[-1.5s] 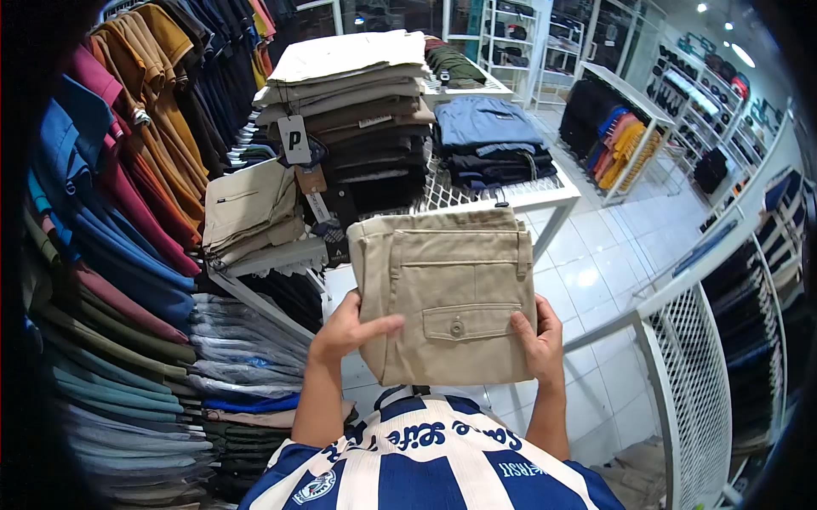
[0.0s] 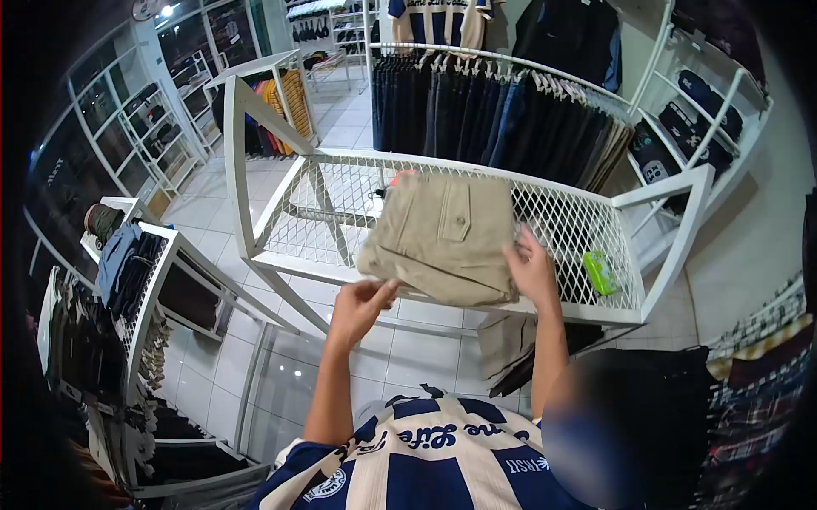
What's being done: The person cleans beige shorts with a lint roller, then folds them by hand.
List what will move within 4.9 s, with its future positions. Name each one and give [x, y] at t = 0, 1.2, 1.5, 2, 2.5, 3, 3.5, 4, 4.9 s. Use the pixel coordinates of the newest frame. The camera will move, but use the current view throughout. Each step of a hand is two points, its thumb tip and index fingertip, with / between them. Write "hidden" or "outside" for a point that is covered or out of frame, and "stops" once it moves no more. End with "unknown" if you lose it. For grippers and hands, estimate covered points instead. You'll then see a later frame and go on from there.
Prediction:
beige cargo shorts: [442, 237] [491, 247] [484, 247] [474, 248] stops
green lint roller: [599, 272] hidden hidden hidden [602, 282] [502, 247] [518, 241] [532, 236] [562, 199]
left hand: [395, 289]/[390, 294] [385, 259]/[375, 238] [379, 238]/[382, 227] [361, 239]/[357, 228] [448, 264]/[447, 248] [473, 279]/[464, 243] unknown
right hand: [505, 251]/[520, 227] [605, 223]/[616, 222] [603, 230]/[609, 226] [595, 261]/[628, 255] [598, 288]/[623, 255] [499, 267]/[508, 239] [512, 263]/[521, 233] [525, 252]/[536, 226] [555, 205]/[564, 190]

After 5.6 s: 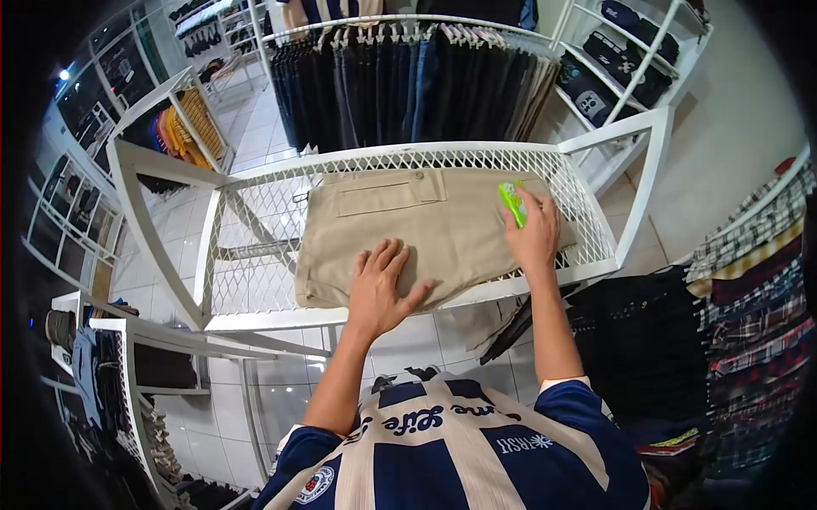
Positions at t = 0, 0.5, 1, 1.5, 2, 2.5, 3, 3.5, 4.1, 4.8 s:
beige cargo shorts: [428, 233] [428, 233] [428, 233] [428, 233] [428, 233] [428, 233] [401, 234] [381, 237] stops
green lint roller: [513, 203] [417, 193] [383, 160] [485, 207] [582, 223] [589, 230] [589, 230] [579, 223] [417, 223] [354, 207]
left hand: [425, 283]/[400, 247] [334, 288]/[316, 261] unknown
right hand: [509, 213]/[519, 189] [420, 208]/[421, 181] [381, 172]/[384, 147] [481, 217]/[489, 192] [577, 227]/[589, 210] [559, 236]/[580, 242] [449, 203]/[461, 178] [573, 226]/[585, 208] [425, 237]/[415, 213] [366, 222]/[347, 198]

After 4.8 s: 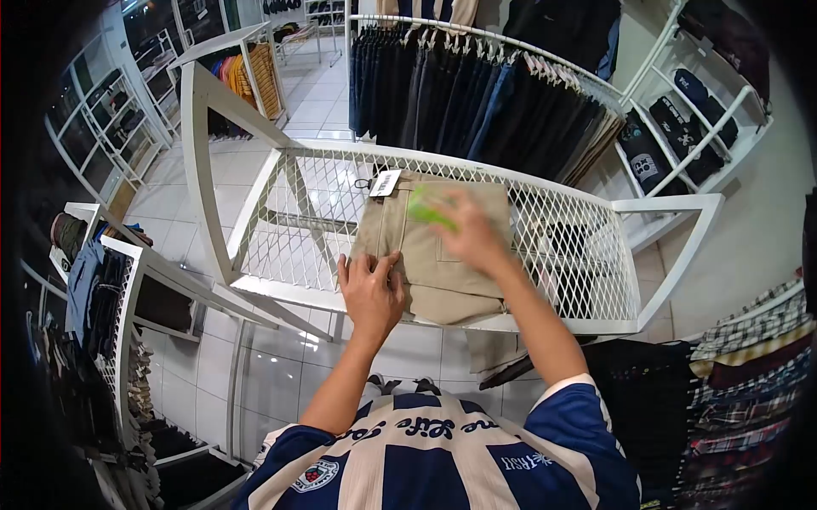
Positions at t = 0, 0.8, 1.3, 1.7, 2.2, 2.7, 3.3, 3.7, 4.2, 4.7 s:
beige cargo shorts: [431, 250] [431, 250] [431, 250] [431, 250] [431, 250] [431, 250] [434, 240] [424, 227] [456, 107] [480, 225]
green lint roller: [431, 212] [405, 231] [456, 237] [479, 247] [541, 192] [573, 268] [572, 274] [572, 274] [572, 274] hidden
left hand: [394, 274]/[395, 254] [387, 270]/[382, 266] [390, 270]/[383, 266] [391, 270]/[385, 268] [390, 274]/[386, 271] [390, 272]/[393, 258] [392, 275]/[394, 261] [457, 273]/[469, 227] [407, 80]/[393, 71] [402, 263]/[387, 209]
right hand: [434, 229]/[424, 201] [416, 239]/[407, 212] [457, 255]/[453, 229] [479, 262]/[478, 235] [536, 198]/[544, 182] [554, 273]/[573, 257] [498, 289]/[511, 290] [495, 245]/[495, 242] [475, 226]/[459, 211] [570, 231]/[572, 211]

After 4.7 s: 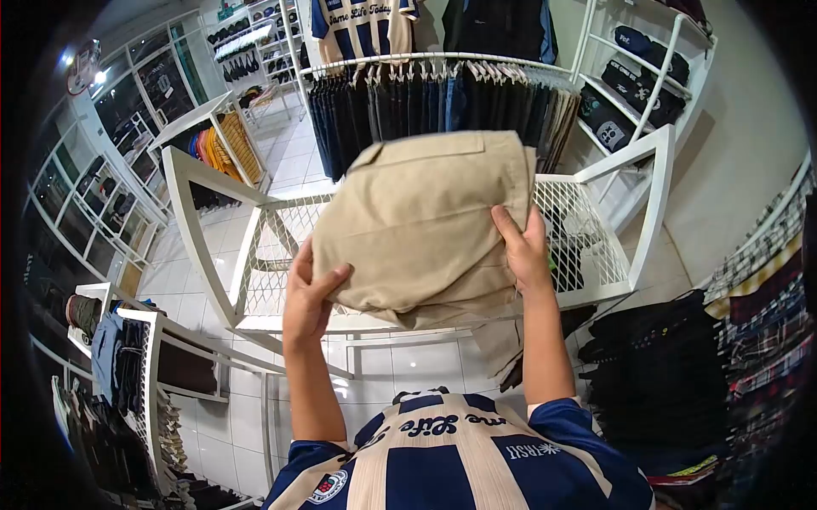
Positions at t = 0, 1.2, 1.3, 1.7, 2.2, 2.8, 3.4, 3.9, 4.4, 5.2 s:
beige cargo shorts: [425, 227] [434, 271] [434, 271] [434, 271] [434, 271] [434, 271] [394, 253] [375, 266] [356, 269] [353, 244]
green lint roller: hidden [431, 228] [390, 250] [398, 237] [473, 199] [546, 247] stops
left hand: [349, 269]/[335, 231] [395, 316]/[381, 272] [396, 319]/[383, 274] [396, 318]/[382, 275] [397, 321]/[383, 277] [470, 320]/[462, 280] [345, 255]/[348, 249] [279, 290]/[275, 284] [231, 303]/[247, 284] [257, 226]/[247, 211]
right hand: [498, 207]/[500, 189] [434, 242]/[430, 209] [408, 259]/[399, 231] [408, 254]/[394, 232] [476, 209]/[474, 188] [525, 270]/[538, 262] [498, 305]/[510, 295] [460, 228]/[466, 201] [375, 229]/[373, 212] [441, 212]/[455, 210]

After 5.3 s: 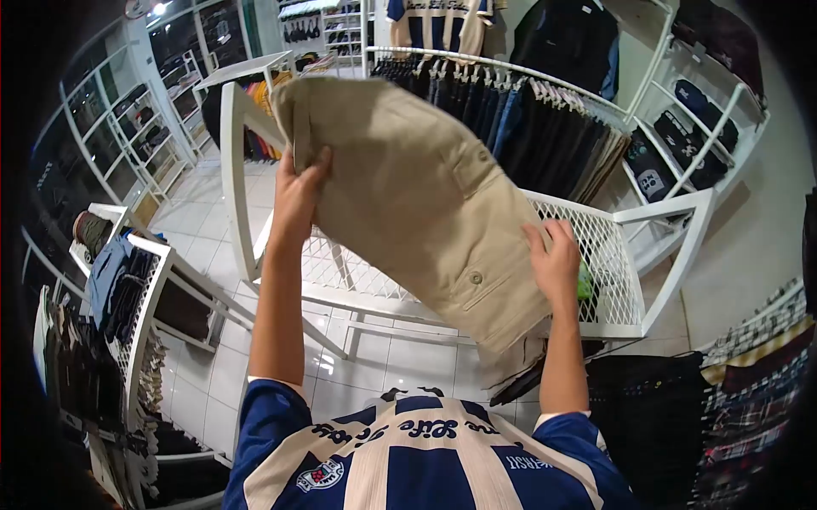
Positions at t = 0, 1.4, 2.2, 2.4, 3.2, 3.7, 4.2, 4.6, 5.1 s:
beige cargo shorts: [415, 204] [492, 258] [438, 259] [445, 263] [444, 262] [448, 254] [447, 256] [440, 259] [438, 258]
green lint roller: [585, 283] [585, 283] [585, 283] [585, 283] [585, 283] [576, 274] [504, 293] [487, 286] [512, 222]
left hand: [327, 151]/[322, 132] [474, 297]/[478, 271] [339, 320]/[343, 319] [347, 331]/[350, 330] [347, 318]/[349, 321] [405, 330]/[393, 294] [406, 336]/[426, 317] [398, 346]/[416, 328] [400, 350]/[413, 328]
right hand: [528, 226]/[541, 229] [539, 306]/[532, 310] [535, 327]/[544, 320] [543, 329]/[550, 324] [538, 323]/[544, 322] [576, 280]/[593, 265] [506, 308]/[507, 280] [493, 302]/[492, 280] [514, 234]/[514, 215]

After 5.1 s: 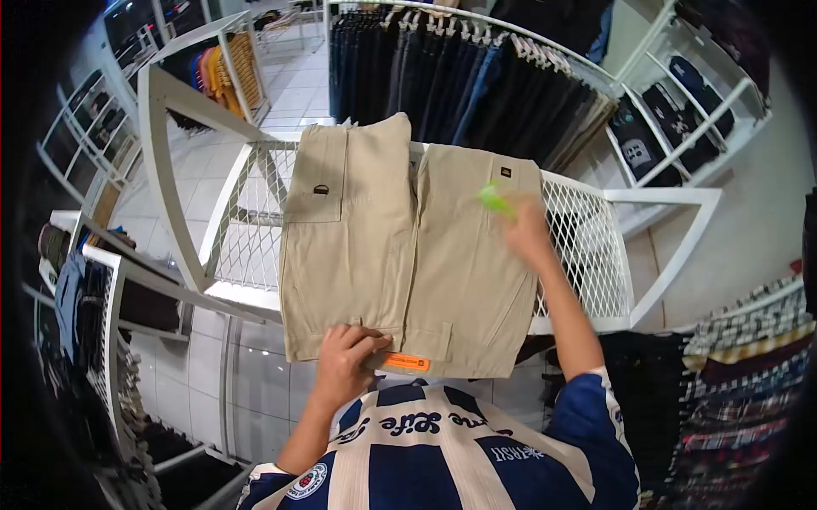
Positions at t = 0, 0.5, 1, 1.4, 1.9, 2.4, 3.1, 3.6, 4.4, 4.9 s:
beige cargo shorts: [411, 255] [433, 246] [423, 250] [405, 256] [401, 247] [386, 235] [387, 236] [407, 246] [415, 247] [430, 252]
green lint roller: [497, 201] [507, 138] [538, 152] [419, 245] [437, 153] [362, 143] [368, 232] [506, 178] [491, 240] [451, 201]
left hand: [373, 362]/[386, 339] [417, 311]/[372, 315] [405, 312]/[370, 316] [297, 335]/[294, 343] [315, 368]/[318, 345] [304, 318]/[306, 335] [303, 317]/[309, 322] [298, 313]/[305, 325] [290, 312]/[300, 327] [401, 309]/[393, 293]
right hand: [499, 217]/[499, 194] [510, 149]/[510, 133] [537, 166]/[538, 146] [441, 261]/[421, 248] [431, 182]/[425, 158] [367, 156]/[362, 135] [380, 249]/[365, 231] [498, 194]/[498, 182] [508, 251]/[499, 225] [464, 215]/[455, 192]

